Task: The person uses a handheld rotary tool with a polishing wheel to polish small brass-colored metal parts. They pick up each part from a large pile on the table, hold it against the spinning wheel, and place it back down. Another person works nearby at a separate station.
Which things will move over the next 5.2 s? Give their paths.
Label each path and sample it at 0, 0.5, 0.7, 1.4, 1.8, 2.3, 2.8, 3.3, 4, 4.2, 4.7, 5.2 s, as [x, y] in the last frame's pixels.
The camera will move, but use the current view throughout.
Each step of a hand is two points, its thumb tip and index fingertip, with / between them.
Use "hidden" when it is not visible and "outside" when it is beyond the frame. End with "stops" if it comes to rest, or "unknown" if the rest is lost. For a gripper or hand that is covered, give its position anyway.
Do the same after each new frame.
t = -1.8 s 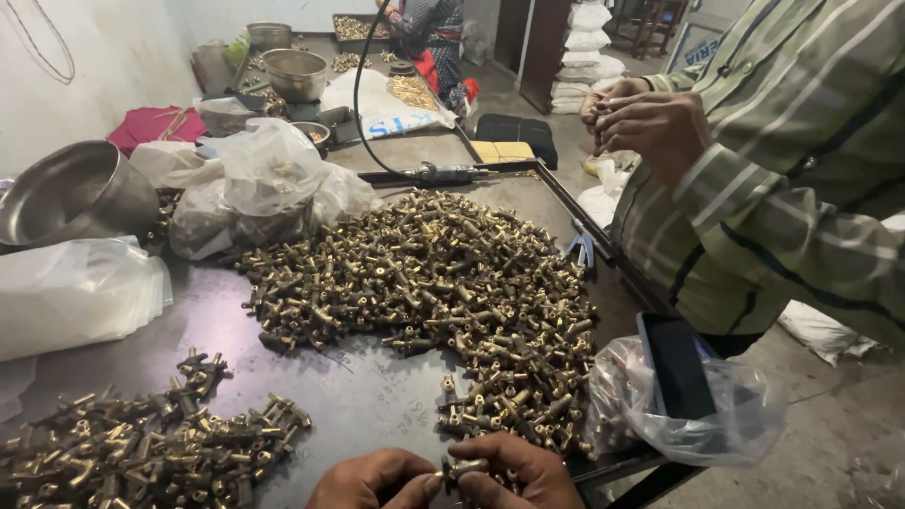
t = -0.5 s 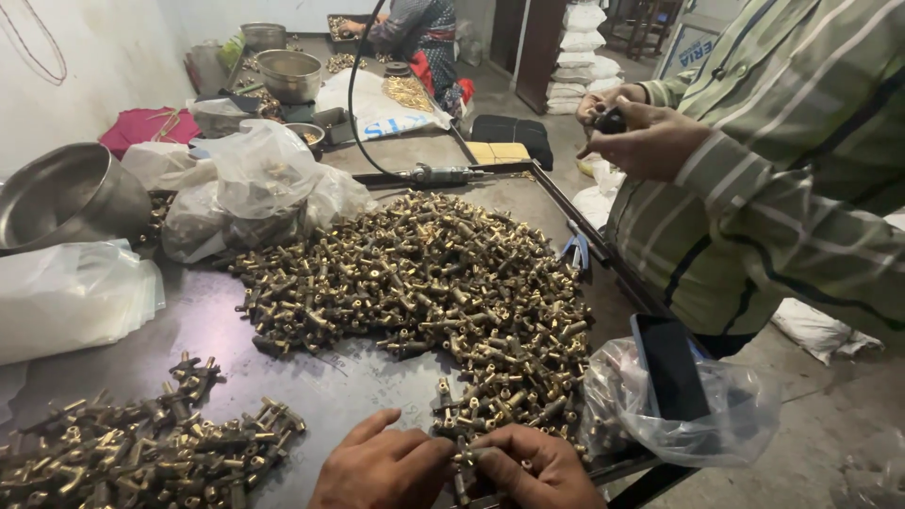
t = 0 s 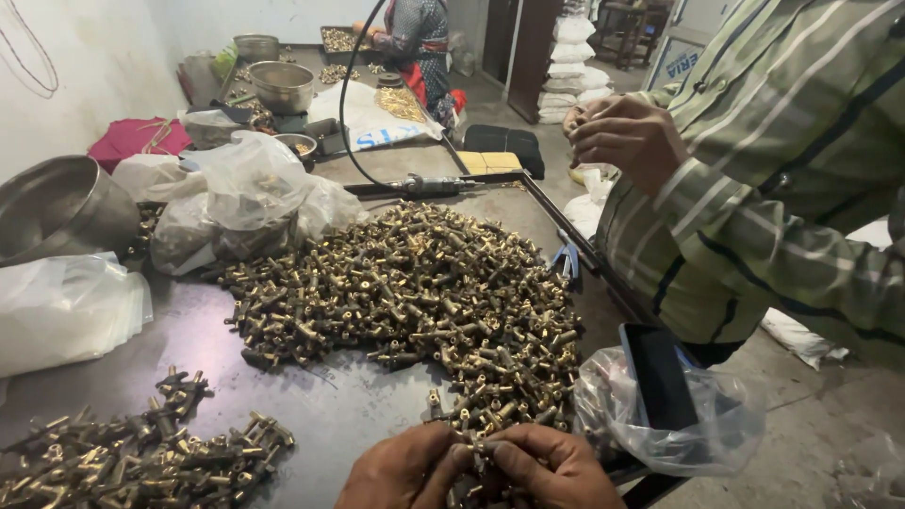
black round-headed hand tool: hidden [488, 492] hidden hidden hidden [499, 391] [496, 398] [496, 398] hidden hidden hidden hidden
small brass valve fitting: [477, 450] [481, 476] [478, 478] [512, 480] [501, 465] [543, 384] [603, 361] [627, 345] [551, 427] [523, 430] hidden hidden
left hand: [461, 456]/[450, 452] [465, 487]/[451, 477] [453, 477]/[447, 483] [484, 470]/[477, 461] [479, 458]/[468, 443] [463, 389]/[457, 370] [429, 404]/[426, 373] [447, 413]/[442, 391] [475, 395]/[463, 395] [406, 452]/[408, 438] outside/[421, 484] [374, 501]/[382, 483]
right hand: [503, 452]/[484, 447] [507, 489]/[488, 465] [504, 489]/[486, 476] [510, 492]/[511, 476] [506, 477]/[500, 465] [558, 383]/[534, 398] [603, 319]/[591, 325] [628, 300]/[608, 301] [568, 404]/[541, 389] [535, 401]/[511, 384] [404, 358]/[396, 336] [393, 366]/[398, 350]

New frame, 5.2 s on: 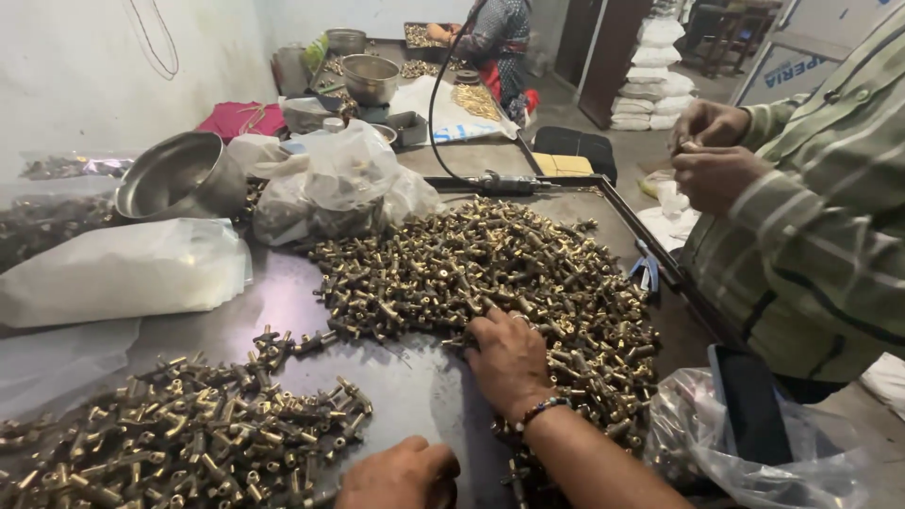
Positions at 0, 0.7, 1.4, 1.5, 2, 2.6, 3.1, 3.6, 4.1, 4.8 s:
black round-headed hand tool: hidden hidden [497, 471] [502, 477] [509, 498] [500, 505] [395, 451] [404, 472] [405, 433] [493, 461]
small brass valve fitting: hidden [494, 380] [519, 472] [524, 477] [531, 498] [527, 508] [442, 398] hidden hidden hidden
small brass valve fitting: hidden hidden hidden hidden hidden hidden hidden hidden [533, 401] [511, 468]
left hand: [440, 478]/[448, 462] [434, 501]/[432, 499] [471, 475]/[473, 449] [476, 486]/[478, 462] outside/[484, 483] [474, 505]/[478, 493] [392, 476]/[379, 458] [395, 490]/[384, 476] [401, 440]/[389, 421] [467, 481]/[468, 467]
right hand: [466, 352]/[473, 337] [497, 393]/[502, 386] [533, 479]/[527, 465] [532, 492]/[523, 472] [542, 502]/[531, 498] outside/[528, 499] [465, 400]/[452, 388] [508, 392]/[506, 388] [548, 413]/[536, 397] [526, 459]/[519, 472]

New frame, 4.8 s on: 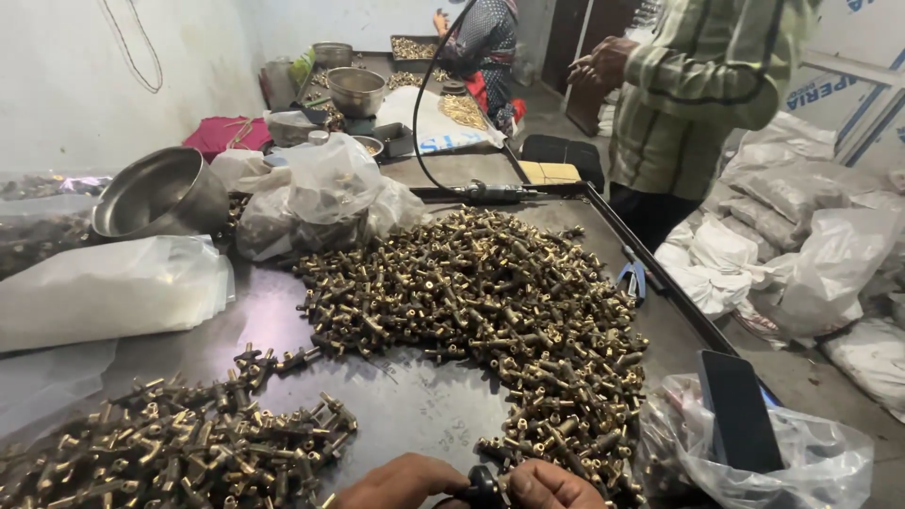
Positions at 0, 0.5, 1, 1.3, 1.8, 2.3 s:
black round-headed hand tool: [481, 485] [457, 495] [441, 501] [439, 508] [449, 489] [475, 493]
small brass valve fitting: hidden hidden hidden hidden [516, 435] [508, 489]
right hand: [520, 478]/[513, 491] [519, 480]/[511, 492] [545, 447]/[544, 470] [471, 460]/[476, 419] [532, 429]/[531, 424] [528, 487]/[516, 478]

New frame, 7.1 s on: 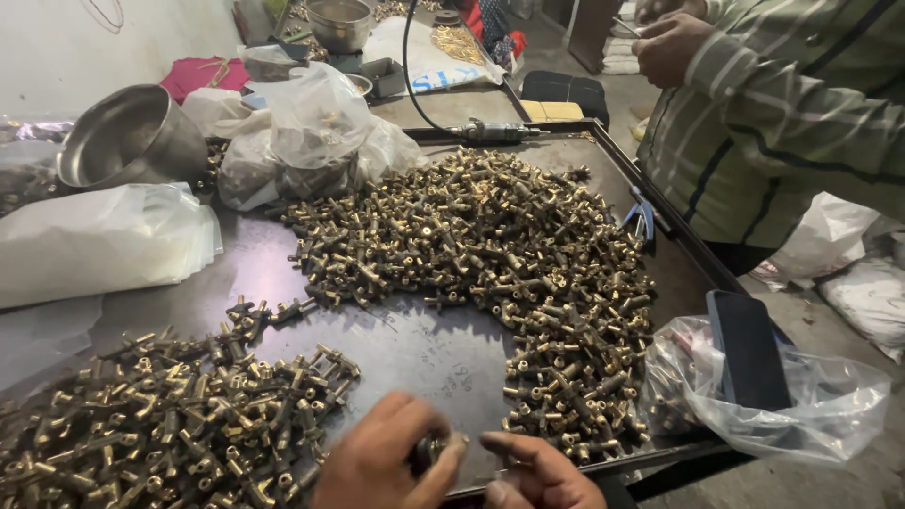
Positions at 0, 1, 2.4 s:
left hand: [454, 450]/[441, 437] [436, 429]/[437, 423] [486, 508]/outside
right hand: [499, 497]/[488, 443] [520, 484]/[515, 437] outside/[502, 495]

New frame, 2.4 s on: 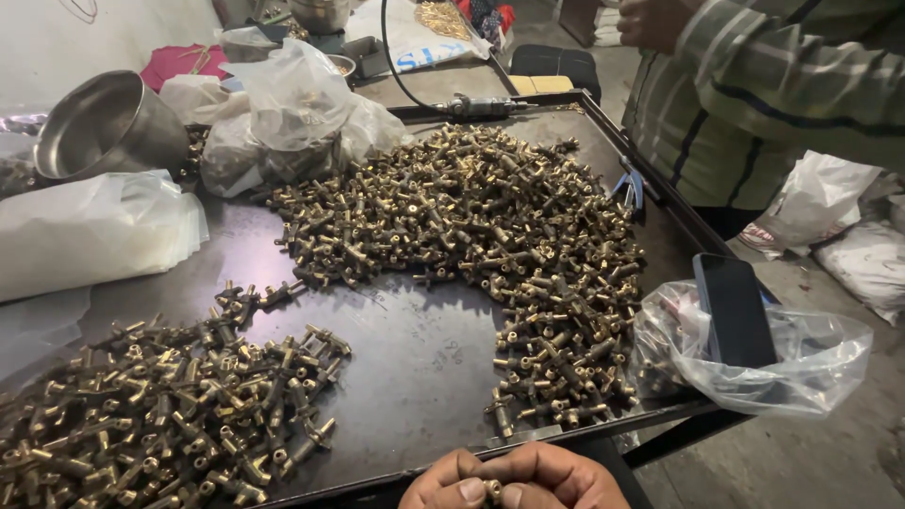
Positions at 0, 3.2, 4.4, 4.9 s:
right hand: [511, 489]/[488, 467] [485, 425]/[474, 419] [508, 428]/[487, 441] [507, 437]/[490, 443]

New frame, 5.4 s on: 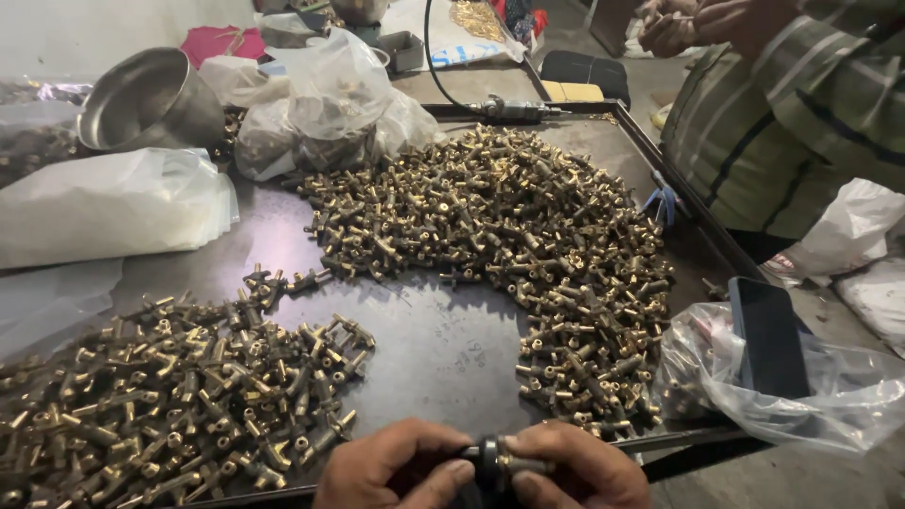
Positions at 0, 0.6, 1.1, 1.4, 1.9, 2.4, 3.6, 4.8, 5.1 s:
black round-headed hand tool: [488, 462] [497, 474] [492, 473] [456, 468] [408, 428] [305, 366] [485, 451] [430, 434] [433, 428]
small brass valve fitting: [520, 462] [522, 471] [516, 466] [376, 389] hidden hidden hidden hidden hidden
small brass valve fitting: hidden hidden hidden hidden hidden [554, 379] [513, 450] hidden hidden
left hand: [459, 469]/[461, 442] [468, 484]/[465, 469] [456, 484]/[461, 466] [437, 494]/[442, 480] [392, 446]/[384, 427] [303, 392]/[290, 375] [464, 461]/[458, 437] [415, 451]/[407, 431] [420, 441]/[413, 428]
right hand: [527, 474]/[517, 444] [531, 468]/[517, 462] [535, 449]/[526, 459] [488, 416]/[465, 353] [531, 408]/[532, 389] [556, 366]/[553, 365] [520, 465]/[504, 438] [539, 382]/[547, 360] [531, 379]/[538, 363]

